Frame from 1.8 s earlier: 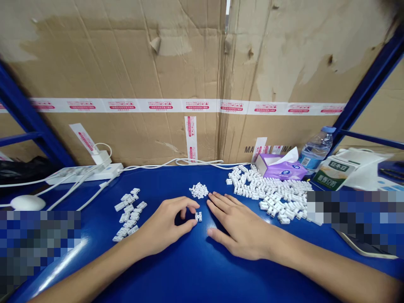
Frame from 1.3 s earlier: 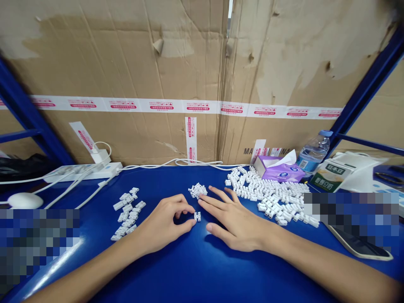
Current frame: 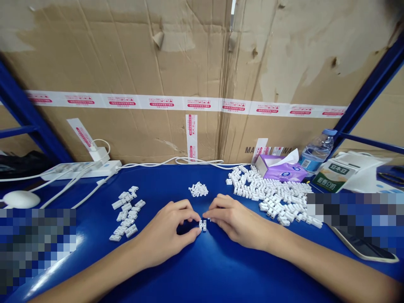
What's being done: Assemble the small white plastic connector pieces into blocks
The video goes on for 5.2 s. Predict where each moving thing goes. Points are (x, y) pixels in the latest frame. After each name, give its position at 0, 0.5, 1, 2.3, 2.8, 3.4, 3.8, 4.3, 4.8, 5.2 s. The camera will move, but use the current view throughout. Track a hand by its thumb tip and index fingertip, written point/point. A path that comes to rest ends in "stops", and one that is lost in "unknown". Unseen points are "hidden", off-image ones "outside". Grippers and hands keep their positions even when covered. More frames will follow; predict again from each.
white connector block: (203, 225) (203, 226) (203, 228) (203, 225) (205, 216) (206, 212) stops
left hand: (199, 230)/(203, 228) (199, 229)/(202, 228) (199, 228)/(202, 230) (198, 228)/(201, 229) (198, 227)/(203, 217) (194, 217)/(192, 196) (194, 219)/(193, 196) (193, 215)/(195, 198) (190, 206)/(197, 204) (185, 209)/(196, 207)
right hand: (215, 218)/(200, 220) (209, 223)/(199, 228) (209, 223)/(199, 229) (205, 227)/(204, 225) (209, 215)/(205, 215) (209, 218)/(209, 194) (206, 224)/(211, 195) (206, 224)/(210, 194) (207, 224)/(209, 195) (207, 223)/(209, 199)

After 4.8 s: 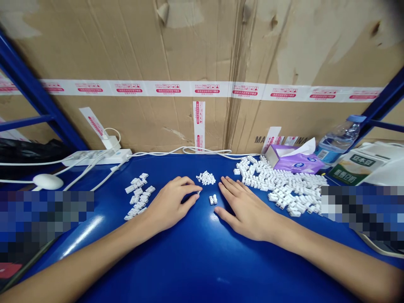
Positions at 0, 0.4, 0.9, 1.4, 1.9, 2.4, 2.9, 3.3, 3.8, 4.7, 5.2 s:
white connector block: (213, 199) (213, 199) (212, 202) (210, 205) (209, 208) (208, 209) (208, 209) (209, 210) (211, 202) stops
tiny white connector lever: (199, 193) (196, 194) (201, 200) (207, 207) hidden hidden hidden hidden hidden hidden hidden
left hand: (198, 193)/(204, 191) (193, 196)/(204, 195) (200, 199)/(206, 203) (207, 205)/(211, 208) (208, 205)/(214, 207) (208, 205)/(215, 207) (209, 205)/(214, 208) (210, 206)/(216, 209) (207, 197)/(210, 202) (202, 206)/(201, 186) (203, 207)/(200, 186)
right hand: (214, 210)/(217, 184) (215, 210)/(216, 187) (216, 207)/(212, 198) (213, 211)/(211, 206) (211, 214)/(210, 210) (211, 214)/(209, 209) (211, 214)/(209, 210) (211, 214)/(208, 210) (215, 207)/(213, 203) (216, 206)/(219, 180) (216, 206)/(219, 181)

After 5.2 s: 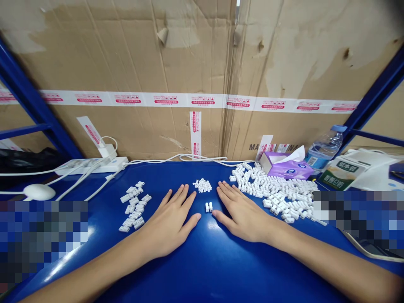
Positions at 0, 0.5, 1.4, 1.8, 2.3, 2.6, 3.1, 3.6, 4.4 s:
white connector block: (209, 207) (209, 207) (212, 210) (230, 204) (251, 198) stops
white connector block: (138, 222) (138, 222) (138, 222) (138, 222) (138, 222) (138, 222) (138, 222) (138, 222) (172, 210)
left hand: (200, 215)/(197, 194) (200, 215)/(196, 193) (200, 215)/(196, 194) (200, 215)/(197, 194) (199, 216)/(197, 194) (200, 216)/(197, 193) (199, 216)/(197, 193) (161, 191)/(162, 183) (174, 210)/(172, 214)
right hand: (212, 214)/(216, 188) (212, 213)/(216, 187) (216, 218)/(207, 215) (245, 202)/(243, 207) (214, 218)/(210, 192) (209, 223)/(212, 192) stops

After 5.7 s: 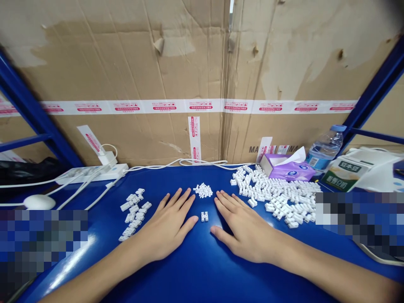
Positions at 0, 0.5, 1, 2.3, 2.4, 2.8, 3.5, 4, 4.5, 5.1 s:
tiny white connector lever: hidden hidden hidden (212, 212) (210, 215) (209, 215) (206, 215) (206, 216) stops
left hand: (197, 217)/(196, 196) (197, 218)/(197, 197) (197, 217)/(197, 197) (197, 220)/(204, 210) (199, 220)/(205, 213) (207, 226)/(207, 220) (207, 227)/(207, 219) (207, 227)/(205, 223) stops
right hand: (211, 229)/(213, 198) (213, 216)/(211, 197) (213, 210)/(209, 192) (217, 214)/(208, 214) (216, 213)/(205, 215) (213, 216)/(201, 217) (212, 220)/(204, 224) (210, 221)/(204, 225) stops

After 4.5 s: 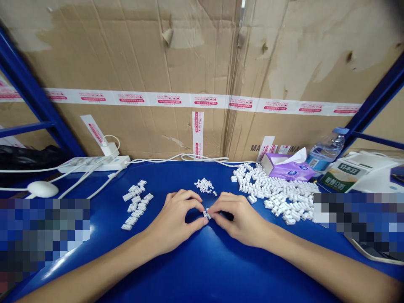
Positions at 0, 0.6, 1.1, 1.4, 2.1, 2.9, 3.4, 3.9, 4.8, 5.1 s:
tiny white connector lever: (215, 193) (215, 193) (215, 193) (215, 193) (215, 193) (215, 193) hidden hidden (217, 204) (215, 203)
left hand: (207, 219)/(206, 216) (207, 220)/(206, 216) (207, 219)/(207, 216) (207, 219)/(207, 216) (207, 219)/(207, 217) (203, 216)/(206, 212) (197, 209)/(201, 199) (197, 210)/(201, 199) (199, 207)/(203, 208) (200, 208)/(204, 210)
right hand: (212, 214)/(207, 220) (213, 214)/(207, 218) (212, 215)/(206, 219) (211, 217)/(206, 220) (212, 219)/(208, 220) (216, 213)/(209, 205) (217, 213)/(212, 203) (218, 210)/(211, 198) (222, 204)/(215, 209) (218, 204)/(212, 202)

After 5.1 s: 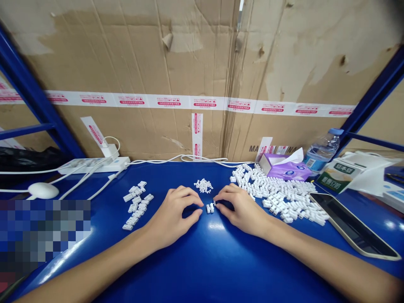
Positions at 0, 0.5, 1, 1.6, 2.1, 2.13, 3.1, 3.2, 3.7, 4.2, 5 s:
tiny white connector lever: (215, 203) (213, 200) (205, 202) hidden hidden hidden hidden hidden hidden hidden hidden
left hand: (200, 208)/(204, 210) (200, 206)/(204, 209) (200, 204)/(208, 199) (202, 208)/(208, 210) (201, 212)/(206, 215) (201, 212)/(206, 216) (206, 209)/(209, 214) (206, 209)/(209, 213) (206, 207)/(207, 210) (205, 206)/(208, 214) (205, 209)/(209, 213)
right hand: (218, 204)/(211, 202) (217, 202)/(213, 203) (219, 208)/(205, 202) (209, 215)/(207, 210) (211, 215)/(208, 212) (211, 215)/(208, 212) (207, 219)/(203, 213) (207, 219)/(202, 213) (207, 218)/(204, 214) (208, 216)/(203, 212) (210, 214)/(208, 212)

